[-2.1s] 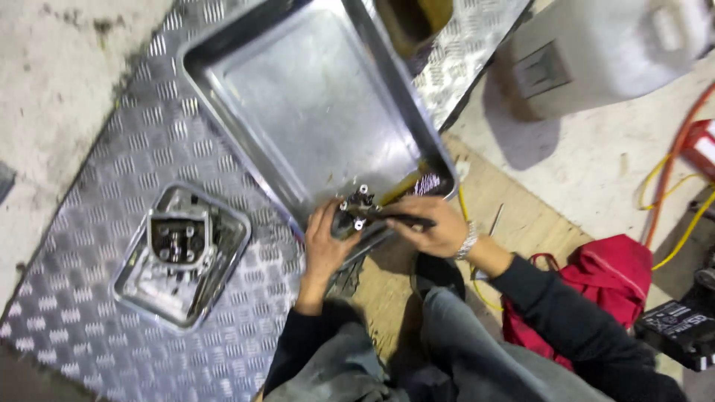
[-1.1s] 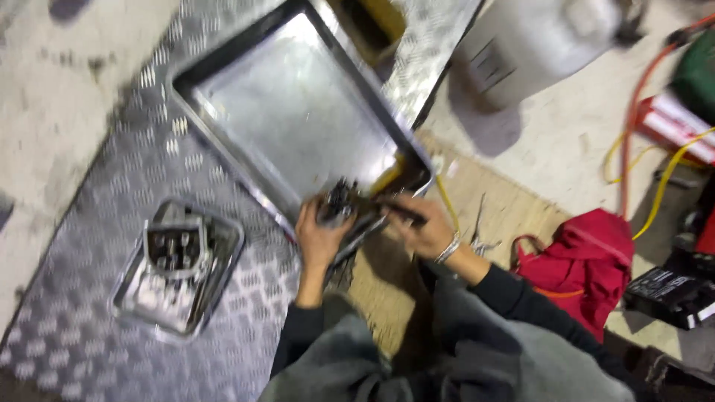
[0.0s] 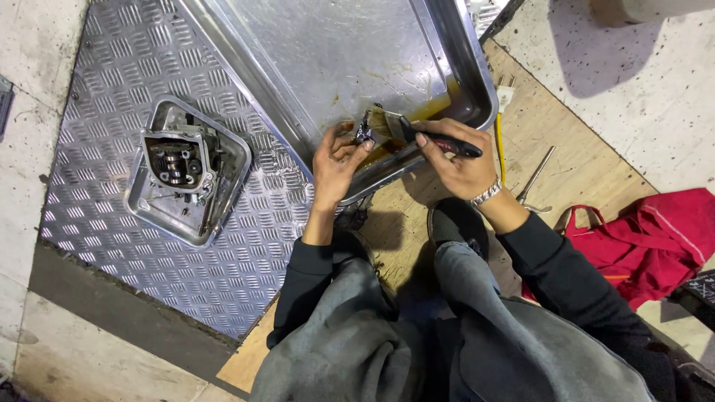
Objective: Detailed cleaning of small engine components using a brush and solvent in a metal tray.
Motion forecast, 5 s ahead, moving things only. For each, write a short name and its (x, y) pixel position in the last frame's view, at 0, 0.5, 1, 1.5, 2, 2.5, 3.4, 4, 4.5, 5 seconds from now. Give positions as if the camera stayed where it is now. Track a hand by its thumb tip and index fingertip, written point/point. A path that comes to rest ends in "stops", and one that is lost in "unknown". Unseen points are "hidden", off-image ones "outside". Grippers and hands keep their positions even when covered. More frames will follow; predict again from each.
black-handled paintbrush: (425, 135) (411, 147) (417, 158) (432, 142) (430, 152) (422, 165) (412, 169) (409, 158) (410, 149) (406, 151)
metal rocker arm assembly: (364, 132) (370, 128) (373, 125) (357, 158) (367, 163) (371, 162) (368, 161) (361, 143) (369, 143) (367, 147)
left hand: (369, 143)/(347, 121) (372, 149)/(362, 134) (373, 148)/(364, 131) (355, 181)/(346, 162) (372, 177)/(367, 163) (372, 177)/(365, 160) (368, 177)/(362, 160) (366, 156)/(351, 156) (374, 148)/(354, 145) (370, 151)/(354, 146)
right hand: (417, 135)/(414, 129) (407, 150)/(402, 145) (416, 163)/(407, 157) (431, 147)/(428, 138) (426, 150)/(422, 148) (416, 166)/(414, 161) (410, 175)/(407, 170) (408, 164)/(407, 155) (404, 154)/(402, 150) (400, 150)/(399, 152)

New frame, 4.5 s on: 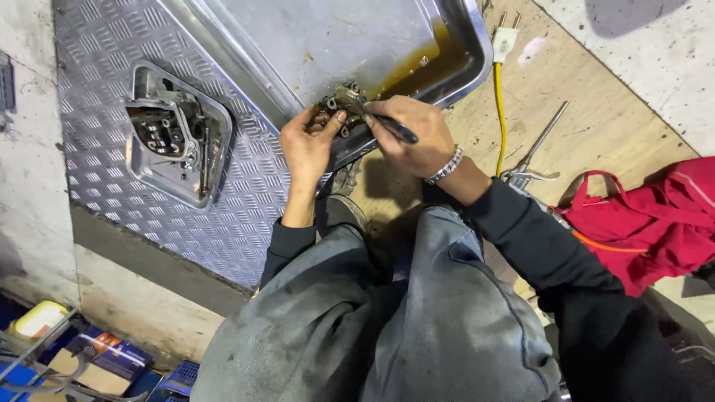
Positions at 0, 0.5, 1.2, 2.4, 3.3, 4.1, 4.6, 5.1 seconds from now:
black-handled paintbrush: (375, 116) (373, 119) (367, 129) (368, 143) (385, 115) (381, 105) (385, 114) (424, 95)
metal rocker arm assembly: (342, 107) (341, 111) (340, 112) (325, 93) (320, 92) (330, 99) (336, 93) (345, 111)
left hand: (346, 113)/(326, 109) (343, 116)/(327, 110) (338, 117)/(323, 111) (321, 101)/(303, 102) (319, 103)/(298, 96) (330, 118)/(315, 102) (332, 115)/(322, 104) (340, 130)/(341, 112)
right hand: (369, 123)/(368, 118) (365, 118)/(365, 120) (362, 136)/(362, 130) (370, 152)/(366, 147) (383, 123)/(380, 116) (378, 108)/(377, 106) (377, 120)/(378, 114) (414, 95)/(415, 88)

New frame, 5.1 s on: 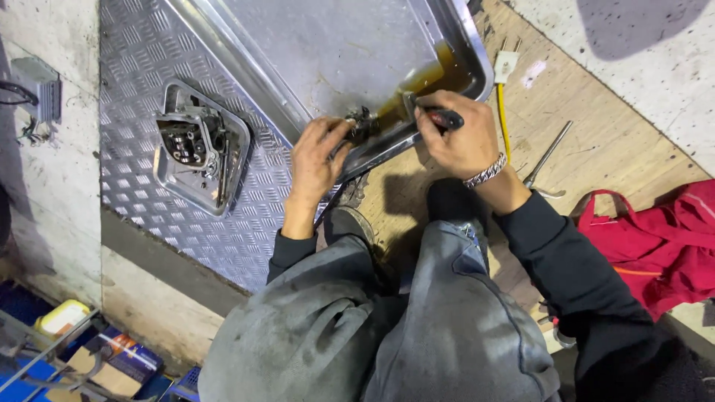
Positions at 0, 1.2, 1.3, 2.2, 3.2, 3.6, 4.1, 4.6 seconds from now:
black-handled paintbrush: (428, 113) (385, 142) (390, 137) (387, 142) (388, 142) (406, 113) (397, 134) (406, 113)
metal rocker arm assembly: (355, 126) (346, 142) (345, 135) (353, 118) (354, 125) stops
left hand: (349, 144)/(351, 127) (346, 167)/(331, 128) (346, 160)/(327, 125) (348, 146)/(330, 113) (351, 155)/(340, 113) (352, 151)/(331, 116) (351, 149)/(330, 114) (354, 154)/(339, 120)
right hand: (418, 113)/(419, 106) (378, 152)/(379, 145) (385, 143)/(382, 137) (377, 146)/(375, 144) (388, 153)/(379, 144) (400, 115)/(395, 108) (384, 134)/(382, 130) (395, 111)/(396, 106)

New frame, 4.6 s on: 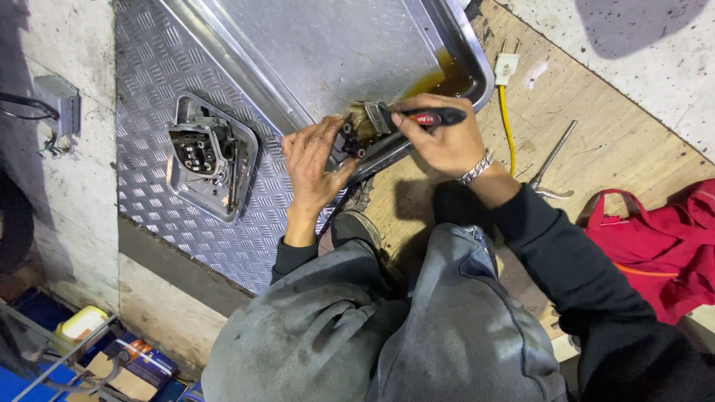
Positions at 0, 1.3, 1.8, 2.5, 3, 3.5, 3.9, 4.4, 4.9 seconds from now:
black-handled paintbrush: (407, 117) (419, 125) (435, 118) (403, 137) (426, 120) (385, 149) (384, 136) (373, 131) (389, 121)
metal rocker arm assembly: (357, 130) (334, 124) (333, 132) (335, 129) (344, 125) (349, 123) (349, 123) (345, 125) (345, 129)
left hand: (357, 159)/(341, 126) (343, 152)/(308, 119) (343, 147)/(308, 131) (344, 140)/(312, 127) (350, 142)/(325, 122) (345, 146)/(329, 125) stops
right hand: (395, 116)/(396, 110) (413, 132)/(411, 124) (427, 120)/(426, 116) (394, 134)/(394, 132) (421, 117)/(419, 115) (373, 146)/(371, 145) (376, 143)/(378, 138) (370, 135)/(371, 134) (380, 124)/(382, 116)

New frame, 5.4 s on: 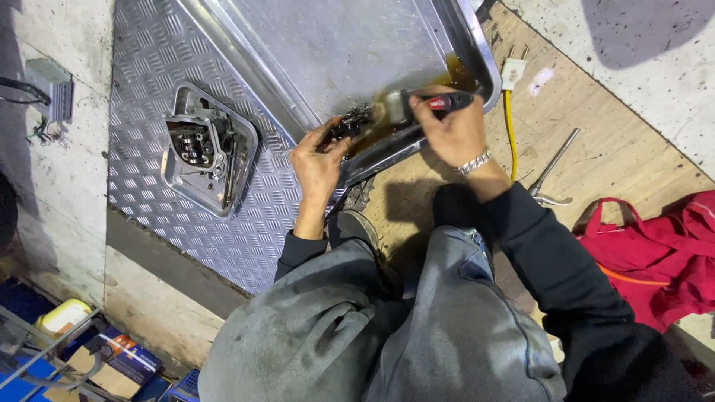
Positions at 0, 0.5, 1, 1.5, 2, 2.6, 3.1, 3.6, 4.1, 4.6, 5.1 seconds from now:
black-handled paintbrush: (422, 105) (396, 130) (390, 152) (391, 150) (425, 112) (422, 117) (373, 124) (379, 126) (431, 114) (432, 113) (404, 119)
metal rocker arm assembly: (352, 122) (349, 129) (356, 122) (366, 121) (345, 125) (342, 105) (350, 109) (361, 112) (347, 104) (349, 97) (343, 106)
left hand: (351, 142)/(336, 123) (353, 141)/(339, 122) (358, 138)/(343, 120) (363, 140)/(353, 118) (351, 139)/(339, 119) (341, 130)/(325, 116) (353, 131)/(335, 124) (364, 138)/(344, 126) (330, 114)/(321, 97) (332, 118)/(314, 104) (361, 127)/(318, 99)
right hand: (416, 102)/(414, 103) (387, 131)/(388, 126) (386, 159)/(383, 155) (387, 159)/(387, 151) (411, 109)/(413, 107) (415, 121)/(413, 115) (369, 128)/(367, 122) (375, 130)/(377, 125) (423, 112)/(422, 109) (425, 114)/(425, 110) (397, 123)/(394, 115)

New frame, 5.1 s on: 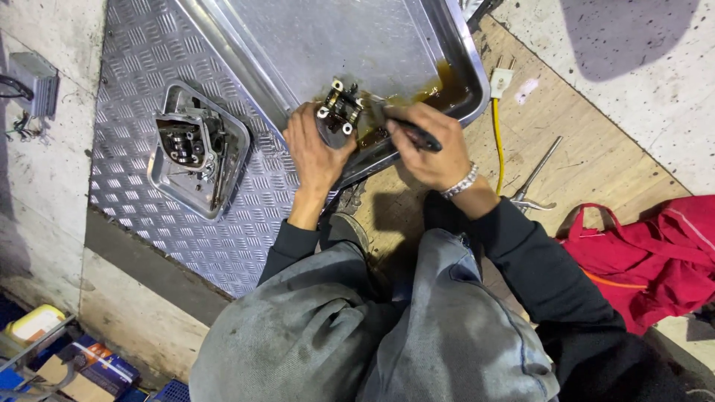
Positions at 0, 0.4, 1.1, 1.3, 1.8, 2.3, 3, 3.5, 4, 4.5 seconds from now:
black-handled paintbrush: (399, 124) (370, 117) (372, 107) (378, 109) (428, 121) (430, 124) (431, 126) (414, 122) stops
metal rocker arm assembly: (338, 111) (346, 112) (348, 112) (355, 114) (353, 118) (354, 120) (357, 126) (362, 136) stops
left hand: (355, 132)/(314, 103) (351, 141)/(330, 102) (354, 137)/(336, 92) (362, 138)/(346, 93) (362, 142)/(333, 106) (359, 153)/(331, 121) (364, 166)/(321, 123) (371, 171)/(326, 131) (369, 178)/(332, 143) (366, 177)/(332, 144)
right hand: (392, 128)/(389, 120) (366, 125)/(366, 117) (365, 113)/(376, 119) (373, 115)/(382, 118) (423, 119)/(421, 119) (424, 116)/(423, 116) (422, 117)/(421, 115) (394, 140)/(401, 123) (397, 142)/(411, 124) (394, 144)/(412, 128)

